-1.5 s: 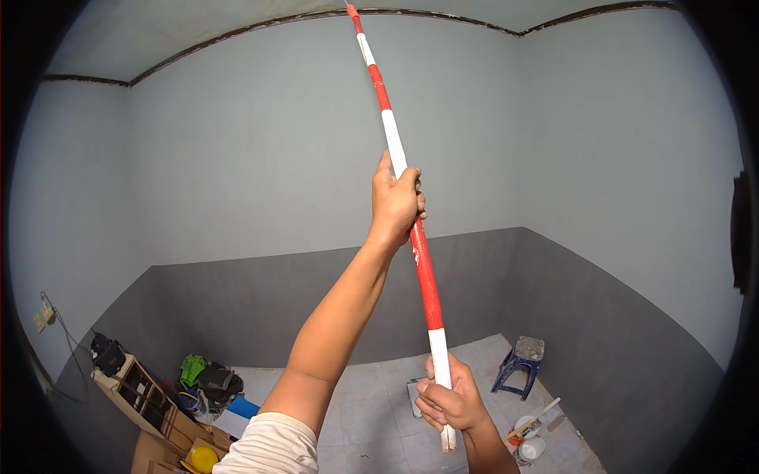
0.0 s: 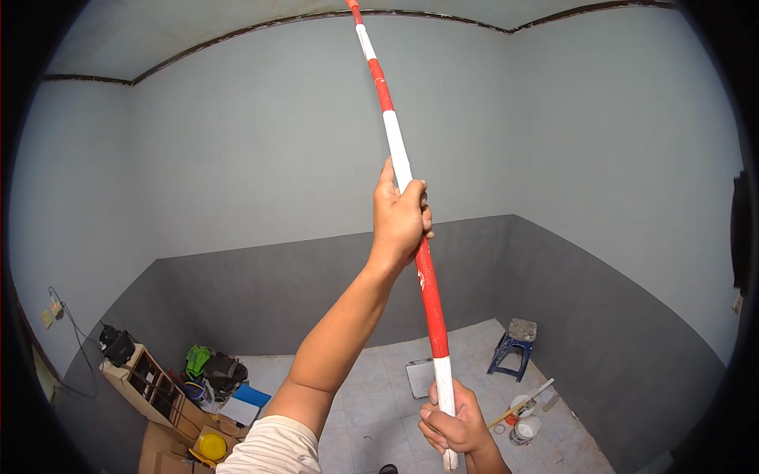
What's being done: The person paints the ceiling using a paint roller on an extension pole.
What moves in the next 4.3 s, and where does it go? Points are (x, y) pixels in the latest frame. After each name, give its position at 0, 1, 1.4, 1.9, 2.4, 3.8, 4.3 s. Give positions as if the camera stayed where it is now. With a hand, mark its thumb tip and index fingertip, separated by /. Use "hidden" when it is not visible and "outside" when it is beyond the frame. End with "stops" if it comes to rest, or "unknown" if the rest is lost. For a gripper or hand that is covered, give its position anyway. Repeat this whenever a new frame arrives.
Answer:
paint roller on red and white extension pole: (381, 88) (379, 91) (367, 102) (355, 106) (351, 108) (389, 129) (461, 373)
left hand: (423, 185)/(414, 163) (420, 177)/(410, 157) (399, 169)/(394, 157) (382, 162)/(380, 154) (377, 164)/(373, 153) (429, 233)/(423, 218) (478, 407)/(479, 403)
right hand: (426, 416)/(431, 400) (433, 379)/(445, 373) (411, 332)/(419, 325) (390, 301)/(397, 294) (384, 298)/(390, 292) (429, 439)/(442, 435) outside

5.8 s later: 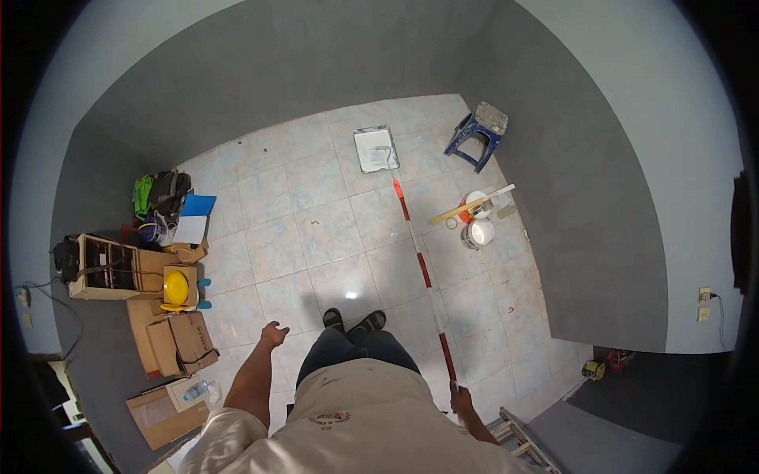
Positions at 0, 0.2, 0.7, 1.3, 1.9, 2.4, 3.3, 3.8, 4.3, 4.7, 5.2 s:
paint roller on red and white extension pole: (423, 270) (431, 266) (442, 292) (446, 294) (439, 269) (442, 285) (444, 286) (441, 288) (439, 276) (443, 300) (439, 280)
left hand: (290, 328)/(280, 323) (303, 331)/(295, 327) (331, 395)/(324, 383) (334, 396)/(324, 391) (333, 408)/(325, 404) (337, 409)/(329, 407) (338, 411)/(329, 409) (335, 397)/(325, 393) (336, 395)/(325, 391) (338, 391)/(327, 387) (334, 385)/(323, 380)
right hand: (452, 382)/(450, 398) (461, 370)/(463, 387) (477, 386)/(482, 398) (478, 381)/(481, 393) (471, 349)/(473, 367) (476, 373)/(478, 386) (476, 370)/(481, 380) (470, 374)/(475, 383) (467, 358)/(468, 372) (468, 387)/(472, 395) (468, 365)/(472, 374)

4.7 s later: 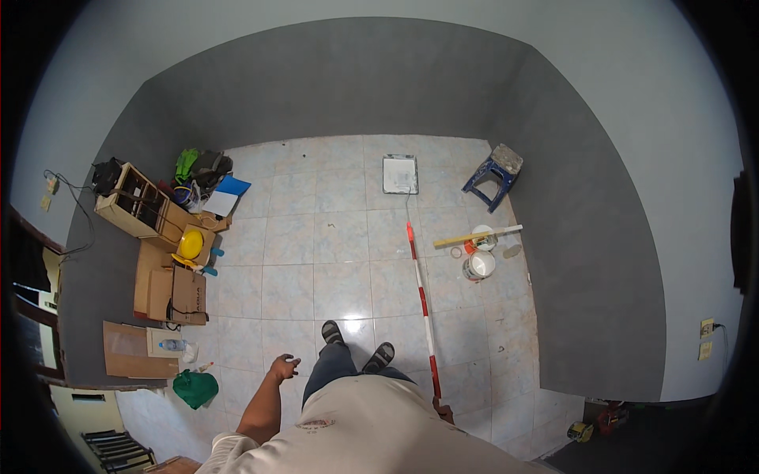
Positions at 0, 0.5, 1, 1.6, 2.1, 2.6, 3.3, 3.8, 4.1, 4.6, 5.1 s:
paint roller on red and white extension pole: (423, 302) (423, 282) (422, 279) (424, 287) (424, 306) (423, 314) (429, 295) (436, 285) (438, 287) (439, 290) (453, 218)
left hand: (300, 360)/(292, 357) (299, 354)/(291, 351) (303, 331)/(300, 332) (303, 307)/(302, 308) (302, 361)/(298, 363) (296, 369)/(287, 363) (300, 367)/(291, 362) (296, 362)/(287, 358) (302, 360)/(293, 356) (306, 355)/(297, 349) (382, 312)/(379, 304)
right hand: (431, 395)/(436, 409) (436, 372)/(440, 386) (433, 339)/(440, 353) (432, 332)/(436, 347) (432, 395)/(435, 406) (428, 419)/(427, 430) (435, 404)/(439, 413) (444, 390)/(451, 396) (443, 392)/(446, 401) (436, 414)/(437, 424) (437, 388)/(441, 379)

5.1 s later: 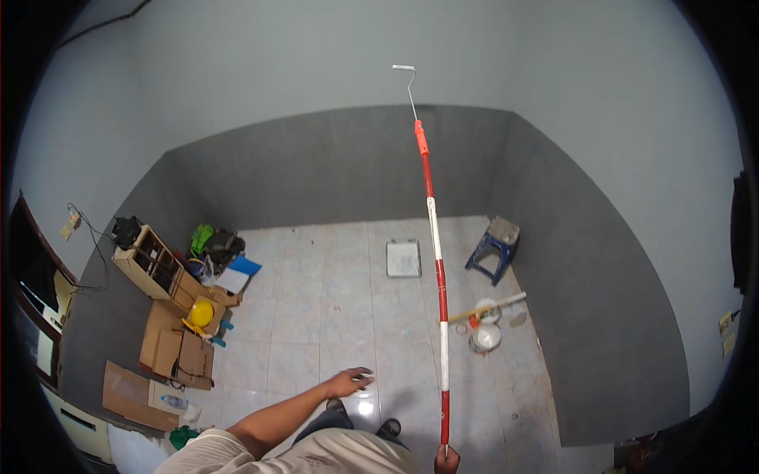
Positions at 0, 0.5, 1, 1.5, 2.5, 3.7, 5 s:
paint roller on red and white extension pole: (442, 292) (440, 167) (396, 54) (374, 15) (367, 7) stops
left hand: (372, 380)/(371, 374) (437, 286)/(429, 260) (405, 168)/(402, 143) (381, 98)/(381, 83) (369, 60)/(372, 55) (374, 60)/(376, 56) (383, 59)/(378, 54)
right hand: (436, 454)/(440, 445) (430, 388)/(433, 382) (403, 291)/(400, 307) (379, 207)/(378, 225) (360, 144)/(362, 156) (372, 145)/(371, 159) (384, 152)/(380, 155)

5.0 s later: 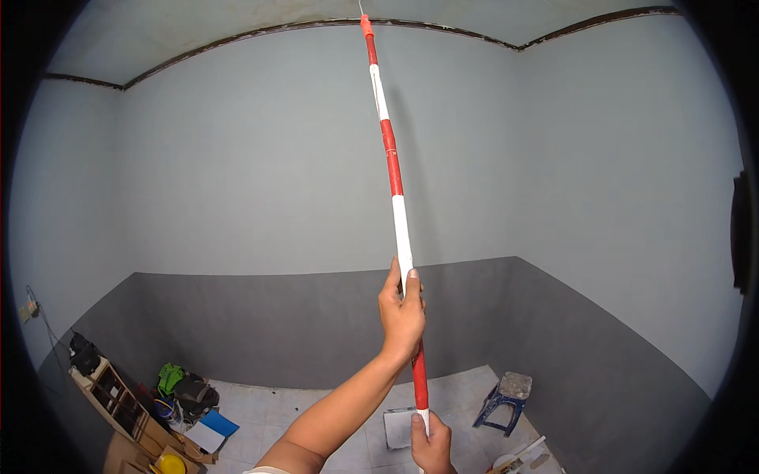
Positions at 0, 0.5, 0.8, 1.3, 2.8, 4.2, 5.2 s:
left hand: (415, 274)/(403, 256) (404, 247)/(403, 236) (399, 242)/(399, 233) (395, 242)/(396, 232) (394, 253)/(388, 237) (391, 246)/(389, 234) (396, 258)/(391, 242)
right hand: (415, 419)/(408, 419) (408, 377)/(408, 391) (400, 371)/(402, 383) (393, 372)/(396, 387) (391, 388)/(393, 401) (393, 378)/(393, 375) (392, 456)/(392, 451)

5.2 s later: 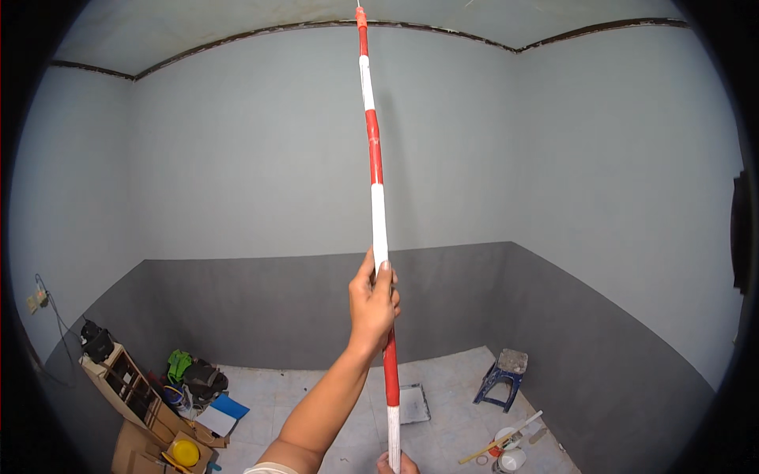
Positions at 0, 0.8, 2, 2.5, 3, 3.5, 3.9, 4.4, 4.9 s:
paint roller on red and white extension pole: (375, 147) (371, 150) (367, 149) (362, 150) (362, 150) (368, 146) (369, 143) (366, 148) (359, 149)
left hand: (388, 266)/(385, 247) (383, 247)/(380, 231) (381, 241)/(384, 230) (385, 287)/(380, 261) (384, 277)/(375, 251) (382, 230)/(381, 219) (379, 215)/(381, 208) (379, 230)/(381, 219) (383, 279)/(387, 263)
right hand: (378, 461)/(379, 455) (371, 404)/(378, 408) (376, 394)/(380, 396) (379, 465)/(384, 467) (376, 456)/(380, 458) (373, 382)/(376, 386) (371, 353)/(374, 359) (371, 378)/(374, 380) (378, 456)/(382, 458)

